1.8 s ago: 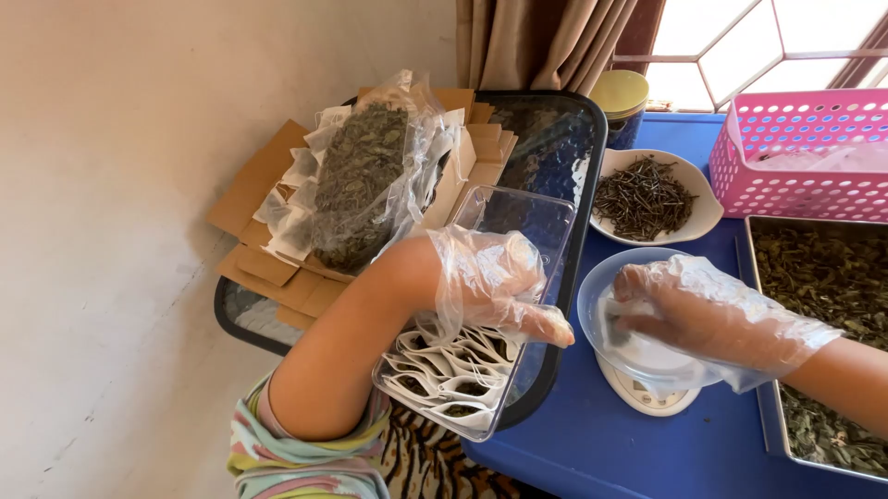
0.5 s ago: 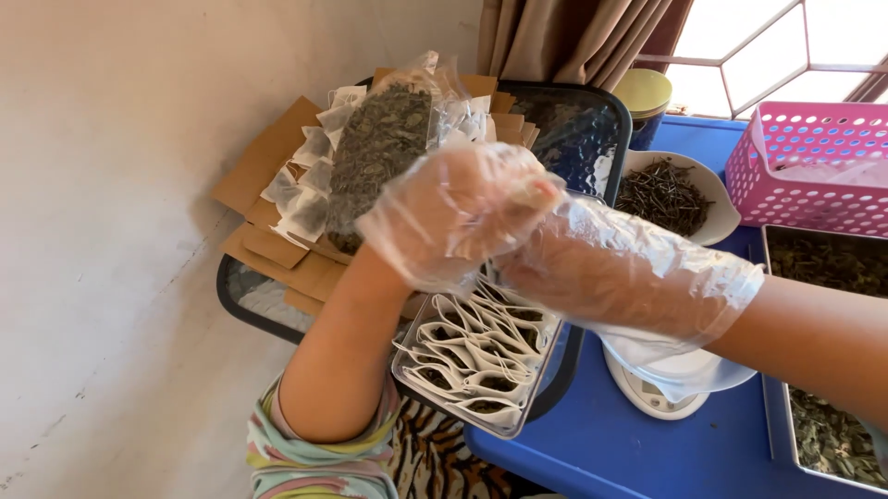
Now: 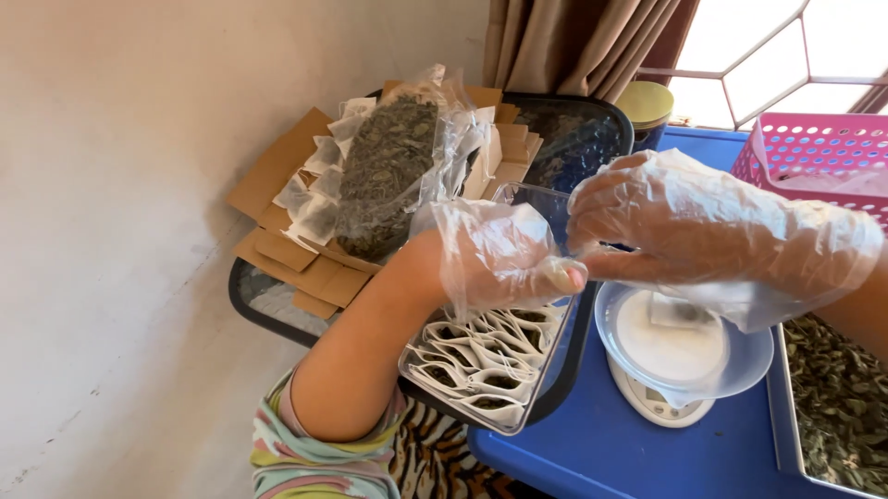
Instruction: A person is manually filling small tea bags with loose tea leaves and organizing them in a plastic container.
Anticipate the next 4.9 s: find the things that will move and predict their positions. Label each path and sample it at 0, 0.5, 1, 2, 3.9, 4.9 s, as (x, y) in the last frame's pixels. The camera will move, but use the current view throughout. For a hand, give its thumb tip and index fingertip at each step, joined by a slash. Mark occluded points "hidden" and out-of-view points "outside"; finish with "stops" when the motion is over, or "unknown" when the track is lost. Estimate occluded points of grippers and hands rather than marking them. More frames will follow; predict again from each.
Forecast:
filled white tea bag: (680, 310) (680, 310) (680, 310) (585, 197) hidden hidden
left hand: (587, 276)/(501, 288) (583, 363)/(507, 334) (590, 363)/(517, 333) (537, 189)/(554, 168) outside outside/(850, 492)
right hand: (572, 266)/(569, 246) (587, 282)/(583, 261) (645, 219)/(641, 196) (597, 186)/(576, 202) outside outside

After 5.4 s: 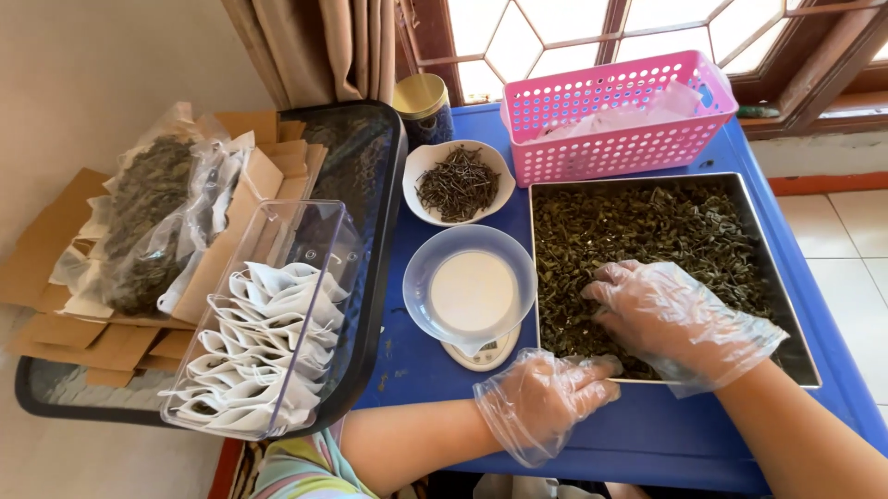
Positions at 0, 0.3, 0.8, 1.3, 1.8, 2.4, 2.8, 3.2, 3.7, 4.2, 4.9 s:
white drawstring tea bag: hidden hidden hidden hidden (594, 61) (607, 250) (624, 269) (615, 273) (607, 247) (596, 254) (602, 274)
left hand: (586, 402)/(615, 386) (589, 395)/(611, 387) (573, 413)/(614, 389) (586, 412)/(620, 386) (588, 403)/(620, 384) (603, 358)/(608, 313) (619, 283)/(616, 264) (634, 299)/(624, 280) (597, 274)/(600, 268) (597, 271)/(597, 257) (609, 281)/(604, 282)
right hand: (597, 319)/(589, 294) (583, 302)/(583, 281) (642, 264)/(597, 208) (600, 131)/(589, 134) (633, 49)/(611, 49) (628, 248)/(613, 249) (646, 253)/(626, 260) (629, 259)/(633, 281) (631, 262)/(631, 256) (619, 291)/(613, 241) (605, 274)/(615, 284)

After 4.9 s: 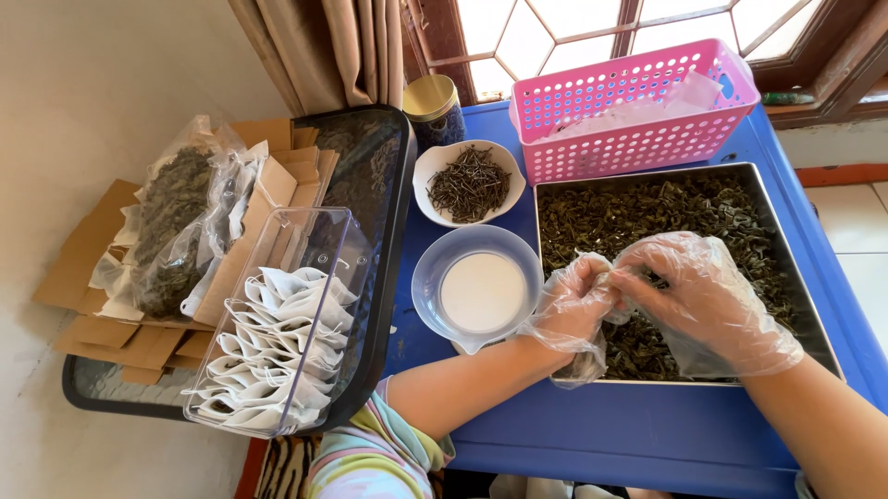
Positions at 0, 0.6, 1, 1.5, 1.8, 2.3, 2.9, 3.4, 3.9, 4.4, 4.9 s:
white drawstring tea bag: (610, 274) (609, 277) (600, 265) (604, 253) (611, 247) (614, 248) (614, 250) (625, 245) (614, 247) (617, 242) (611, 258)
right hand: (610, 275)/(622, 285) (621, 272)/(617, 283) (620, 269)/(621, 287) (616, 273)/(615, 294) (619, 271)/(618, 291) (614, 281)/(615, 296) (618, 276)/(617, 295) (623, 265)/(621, 284) (623, 272)/(620, 288) (621, 271)/(628, 301) (622, 290)/(626, 289)

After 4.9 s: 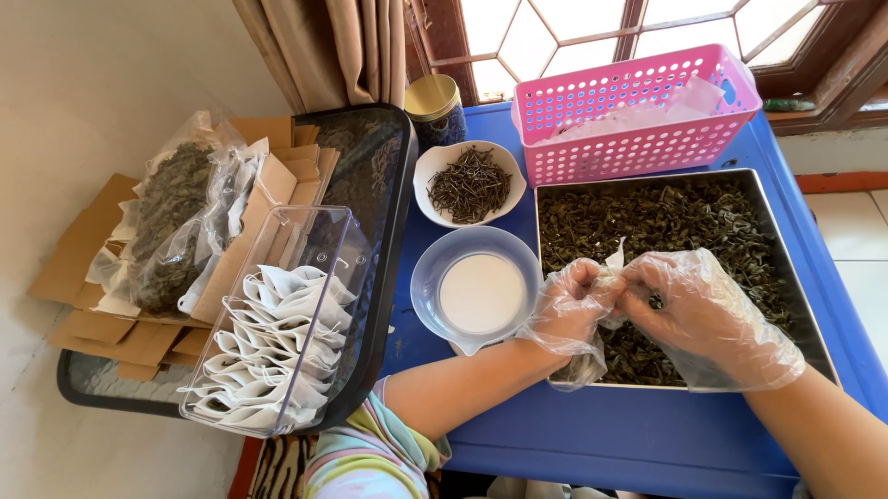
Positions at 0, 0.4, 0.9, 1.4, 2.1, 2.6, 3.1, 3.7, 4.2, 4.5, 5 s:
white drawstring tea bag: (613, 262) (617, 261) (615, 266) (607, 268) (614, 270) (619, 273) (617, 267) (623, 280) (623, 283) (623, 287) (623, 298)
left hand: (620, 282)/(605, 289) (624, 280)/(608, 288) (623, 280)/(618, 288) (616, 287)/(615, 293) (625, 282)/(615, 297) (626, 286)/(621, 293) (609, 276)/(614, 286) (616, 285)/(616, 288) (612, 291)/(618, 290) (623, 289)/(627, 299) (649, 309)/(645, 297)
right hand: (624, 295)/(627, 293) (632, 295)/(630, 293) (639, 285)/(643, 289) (630, 291)/(609, 280) (638, 283)/(630, 274) (644, 285)/(645, 280) (642, 284)/(622, 284) (614, 300)/(612, 282) (622, 300)/(617, 288) (616, 301)/(606, 280) (634, 314)/(642, 310)

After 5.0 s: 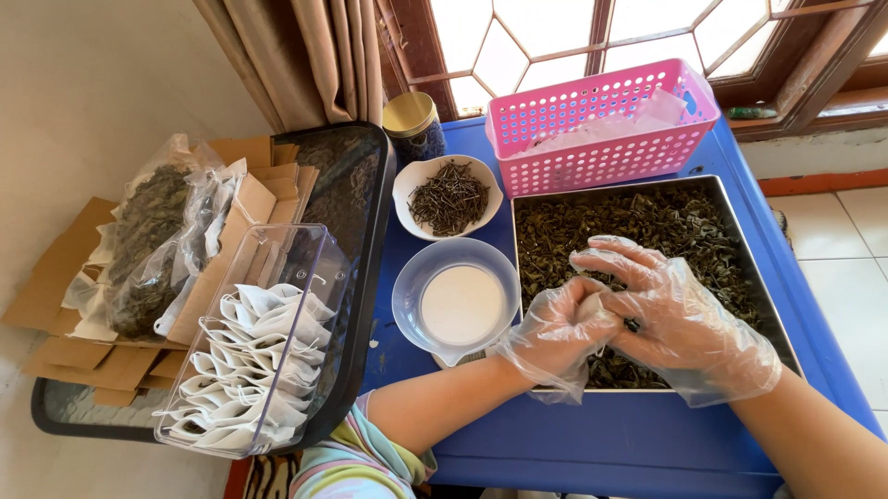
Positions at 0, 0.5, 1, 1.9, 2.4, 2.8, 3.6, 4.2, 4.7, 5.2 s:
white drawstring tea bag: (591, 305) (583, 296) (577, 289) (587, 293) (588, 293) (587, 295) (586, 295) (585, 291) stops
pinch of loose tea leaves: hidden hidden hidden (642, 275) (622, 269) (614, 272) (592, 287) (594, 286) (596, 285) hidden
left hand: (616, 314)/(614, 303) (599, 302)/(602, 303) (587, 305)/(582, 282) (597, 309)/(595, 286) (601, 311)/(595, 288) (605, 311)/(595, 287) (601, 313)/(595, 280) (595, 303)/(591, 275) stops
right hand: (600, 319)/(609, 315) (594, 306)/(587, 287) (586, 350)/(598, 286) (616, 284)/(611, 270) (624, 279)/(608, 262) (627, 278)/(606, 261) (619, 276)/(611, 276) (654, 271)/(623, 262) (610, 288)/(598, 267) (601, 302)/(593, 279)

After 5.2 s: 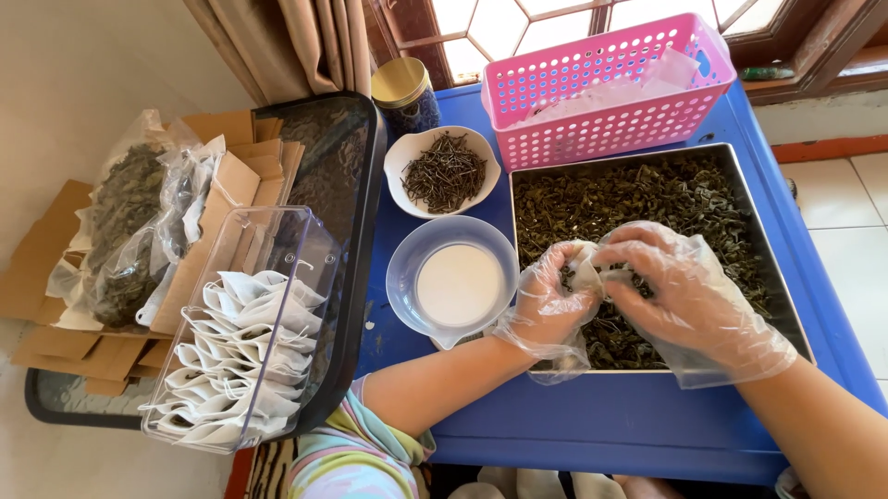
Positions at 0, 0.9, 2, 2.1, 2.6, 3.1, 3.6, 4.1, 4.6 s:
white drawstring tea bag: (586, 269) (587, 267) (591, 274) (596, 270) (594, 270) (599, 273) (604, 268) (610, 262) (601, 271)
left hand: (602, 280)/(595, 258) (602, 290)/(592, 248) (606, 278)/(609, 268) (609, 279)/(614, 254) (602, 281)/(606, 278) (582, 265)/(584, 261) stops
right hand: (607, 282)/(599, 257) (603, 275)/(605, 262) (624, 267)/(616, 269) (634, 257)/(633, 255) (618, 266)/(615, 262) (621, 263)/(614, 254) (625, 261)/(615, 248) (641, 247)/(638, 238) (617, 264)/(611, 256)

